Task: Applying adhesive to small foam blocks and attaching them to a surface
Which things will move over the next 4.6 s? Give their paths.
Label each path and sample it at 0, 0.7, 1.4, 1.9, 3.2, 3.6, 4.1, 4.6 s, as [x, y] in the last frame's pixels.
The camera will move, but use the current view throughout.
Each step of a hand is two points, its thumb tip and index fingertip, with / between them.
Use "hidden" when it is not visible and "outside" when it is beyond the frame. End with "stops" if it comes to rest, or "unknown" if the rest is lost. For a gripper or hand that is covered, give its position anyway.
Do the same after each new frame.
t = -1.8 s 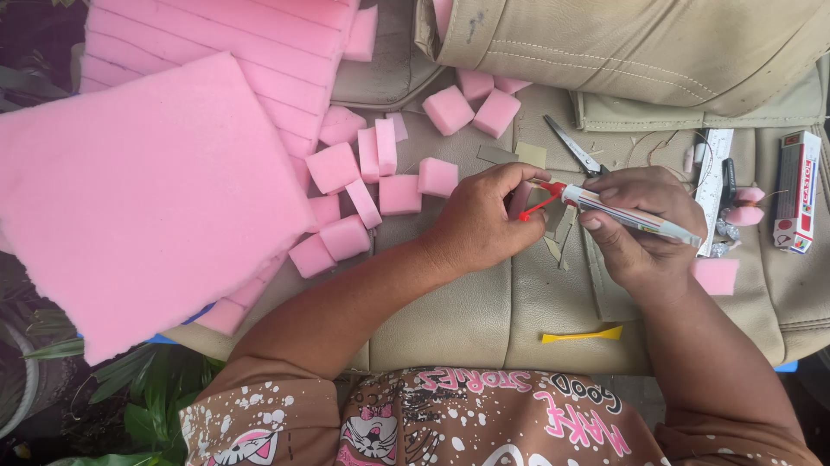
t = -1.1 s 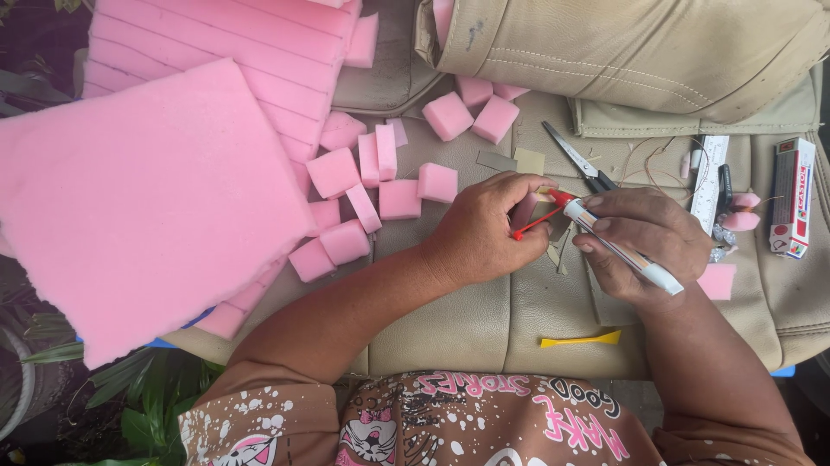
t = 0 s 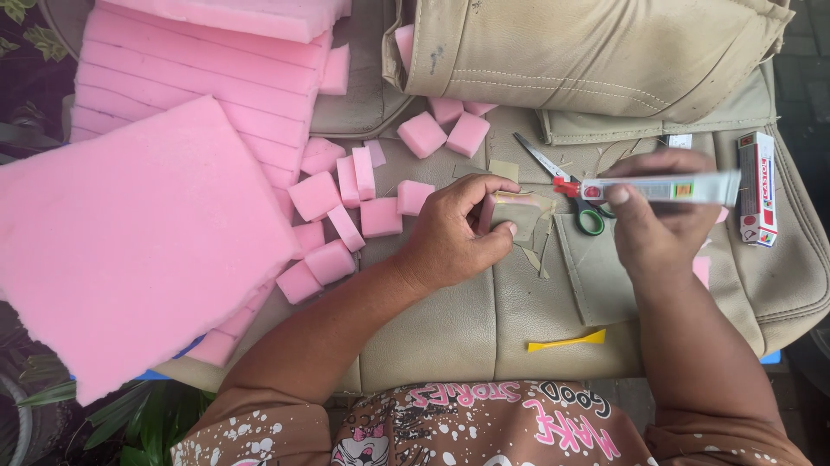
Castol glue tube with red nozzle: [651, 189] [548, 250] stops
pink foam block covered in beige leather: [515, 215] [516, 213] [528, 238] [533, 241] [531, 201] [521, 198] [512, 204] [509, 205]
left hand: [504, 228]/[517, 193] [509, 224]/[518, 187] [524, 249]/[533, 242] [527, 251]/[522, 247] [521, 225]/[501, 158] [508, 230]/[483, 156] [506, 227]/[484, 160] [496, 217]/[481, 169]
right hand: [615, 185]/[649, 165] [544, 246]/[556, 161] [543, 260]/[554, 240] [541, 261]/[540, 252] [539, 221]/[554, 152] [531, 219]/[543, 155] [525, 228]/[535, 160] [520, 234]/[537, 167]

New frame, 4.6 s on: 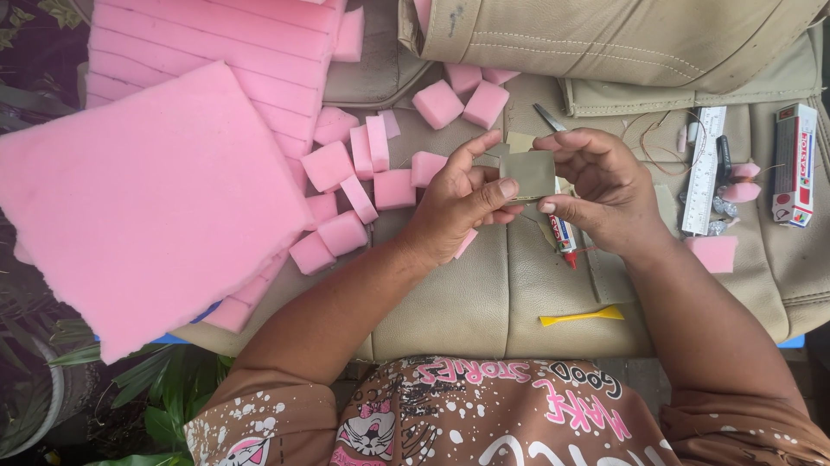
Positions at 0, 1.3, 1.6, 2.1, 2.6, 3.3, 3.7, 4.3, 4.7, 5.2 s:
Castol glue tube with red nozzle: [562, 227] [562, 227] [562, 227] [562, 227] [562, 227] [562, 227] [562, 227] [562, 227] [562, 194] [605, 147]
pink foam block covered in beige leather: [527, 175] [486, 159] [519, 234] [513, 201] [499, 188] [515, 177] [528, 185] [501, 201] [494, 213] [494, 213]
small beige leather strip: [488, 159] [488, 159] [488, 159] [543, 147] [500, 167] [526, 147] [531, 153] [529, 161] [511, 154] [496, 150]
left hand: [512, 186]/[498, 138] [485, 175]/[484, 142] [513, 251]/[541, 216] [512, 218]/[525, 185] [511, 196]/[518, 163] [515, 195]/[532, 184] [518, 201]/[535, 194] [508, 214]/[518, 162] [493, 176]/[504, 145] [499, 180]/[501, 148]
right hand: [537, 205]/[557, 135] [591, 179]/[600, 140] [518, 180]/[516, 142] [558, 155]/[558, 143] [545, 181]/[532, 181] [581, 180]/[568, 169] [545, 205]/[547, 191] [554, 168]/[548, 168] [557, 200]/[593, 187] [602, 179]/[609, 144]

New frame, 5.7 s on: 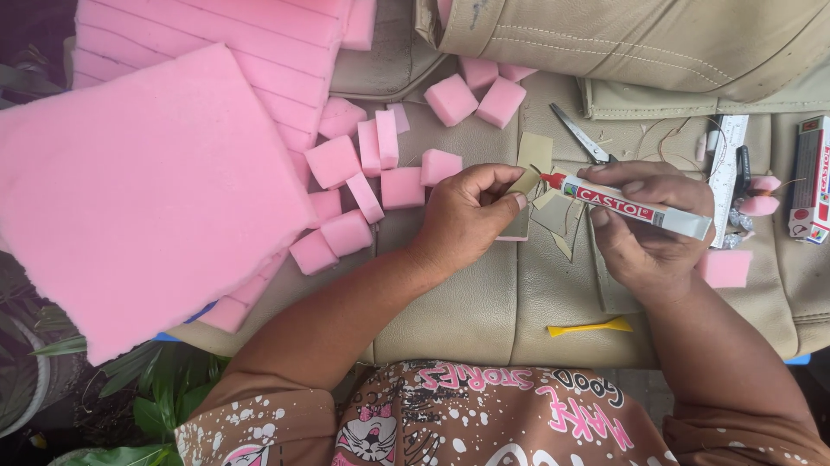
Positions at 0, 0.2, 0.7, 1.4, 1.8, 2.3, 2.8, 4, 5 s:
Castol glue tube with red nozzle: [628, 206] [607, 207] [608, 206] [649, 200] [641, 202] [634, 202] [623, 209] [638, 216] [664, 217]
left hand: [523, 200]/[524, 175] [524, 203]/[529, 179] [527, 207]/[536, 183] [522, 196]/[525, 182] [517, 184]/[508, 199] [522, 196]/[521, 200] [523, 196]/[526, 199] [521, 194]/[516, 203] [513, 187]/[512, 200]
right hand: [601, 205]/[638, 198] [593, 209]/[619, 208] [589, 213]/[612, 209] [614, 205]/[654, 191] [606, 205]/[649, 193] [589, 213]/[620, 203] [585, 211]/[605, 214] [579, 218]/[604, 211] [574, 228]/[595, 217]

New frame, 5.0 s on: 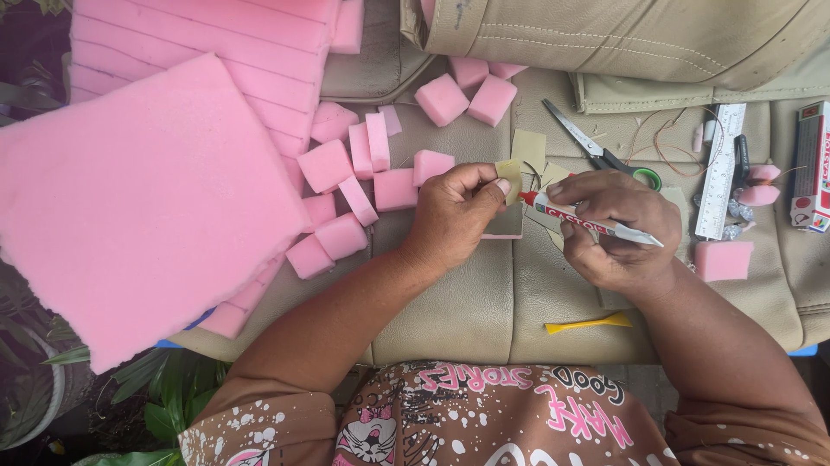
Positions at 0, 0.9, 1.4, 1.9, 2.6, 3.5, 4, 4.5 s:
Castol glue tube with red nozzle: [591, 221] [589, 228] [597, 218] [601, 220] [615, 198] [584, 197] [585, 188] [600, 168]
small beige leather strip: [508, 181] [509, 185] [517, 196] [518, 199] [508, 192] [527, 201] [532, 169] [512, 175]
left hand: [505, 186]/[504, 199] [507, 188]/[504, 199] [514, 197]/[515, 204] [510, 204]/[529, 202] [498, 194]/[522, 181] [505, 193]/[507, 152] [522, 191]/[530, 181] [494, 176]/[502, 175]
right hand: [564, 226]/[584, 213] [564, 227]/[578, 226] [573, 220]/[591, 217] [577, 218]/[593, 214] [590, 211]/[607, 184] [556, 199]/[552, 193] [562, 188]/[560, 180] [586, 189]/[579, 159]

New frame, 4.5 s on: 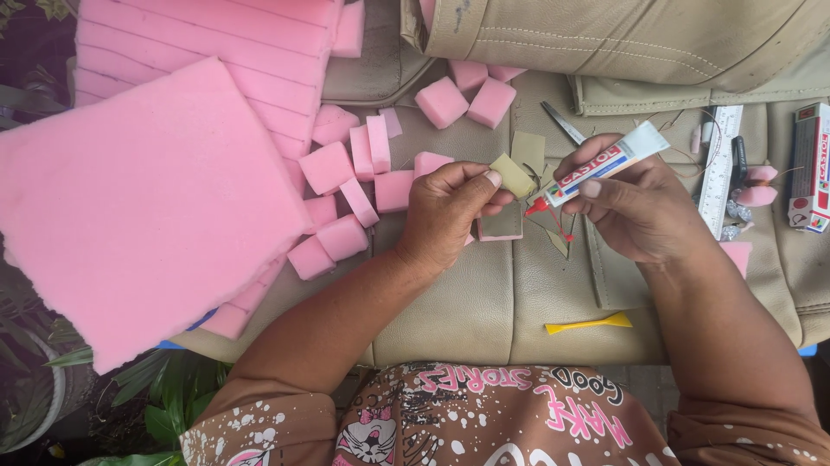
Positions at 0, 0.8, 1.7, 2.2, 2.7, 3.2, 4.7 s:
Castol glue tube with red nozzle: [599, 168] [616, 201] [610, 213] [605, 218] [603, 222] [617, 196] hidden
small beige leather strip: [512, 176] [523, 202] [524, 205] [521, 205] [512, 198] [524, 208] [526, 176]
left hand: [495, 177]/[503, 176] [514, 198]/[513, 197] [515, 199]/[514, 196] [511, 198]/[511, 195] [502, 192]/[500, 187] [509, 203]/[514, 202] [505, 181]/[509, 170]
right hand: [586, 189]/[578, 159] [585, 202]/[616, 192] [579, 206]/[607, 202] [572, 215]/[592, 210] [570, 221]/[587, 215] [587, 202]/[627, 179] [553, 197]/[547, 180]

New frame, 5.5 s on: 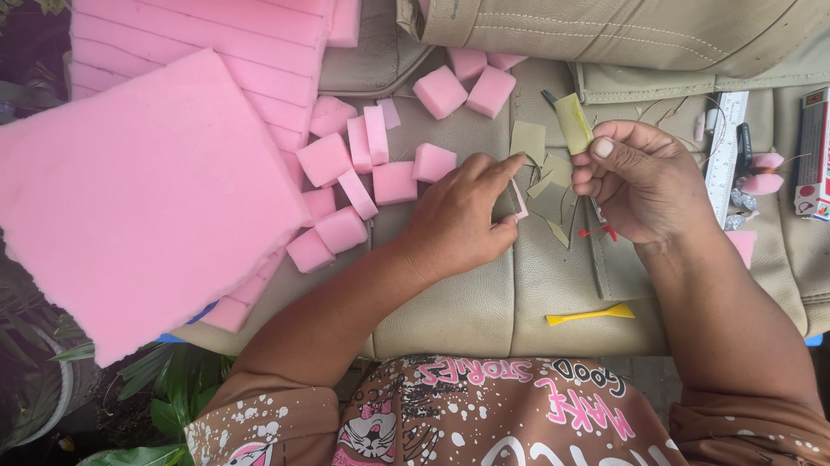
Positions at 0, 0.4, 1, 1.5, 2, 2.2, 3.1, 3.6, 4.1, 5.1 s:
pink foam block covered in beige leather: [508, 202] [516, 191] [505, 181] [505, 184] [502, 183] [501, 183] [493, 186] [491, 196] [486, 195] [482, 198]
small beige leather strip: [573, 123] [582, 129] [552, 163] [525, 175] [521, 175] [521, 173] [517, 185] [500, 192] [498, 194] hidden
left hand: [508, 221]/[521, 156] [519, 189]/[516, 152] [505, 196]/[505, 152] [509, 197]/[506, 157] [513, 196]/[510, 154] [514, 195]/[511, 154] [511, 177]/[496, 160] [496, 169]/[492, 167] [464, 150]/[488, 164] [489, 165]/[482, 164]
right hand: [595, 146]/[593, 137] [604, 150]/[605, 146] [580, 173]/[584, 178] [548, 185]/[551, 202] [543, 188]/[542, 204] [542, 190]/[540, 203] [542, 227]/[525, 204] [522, 235]/[510, 210] [514, 275]/[505, 184] [492, 280]/[494, 186]

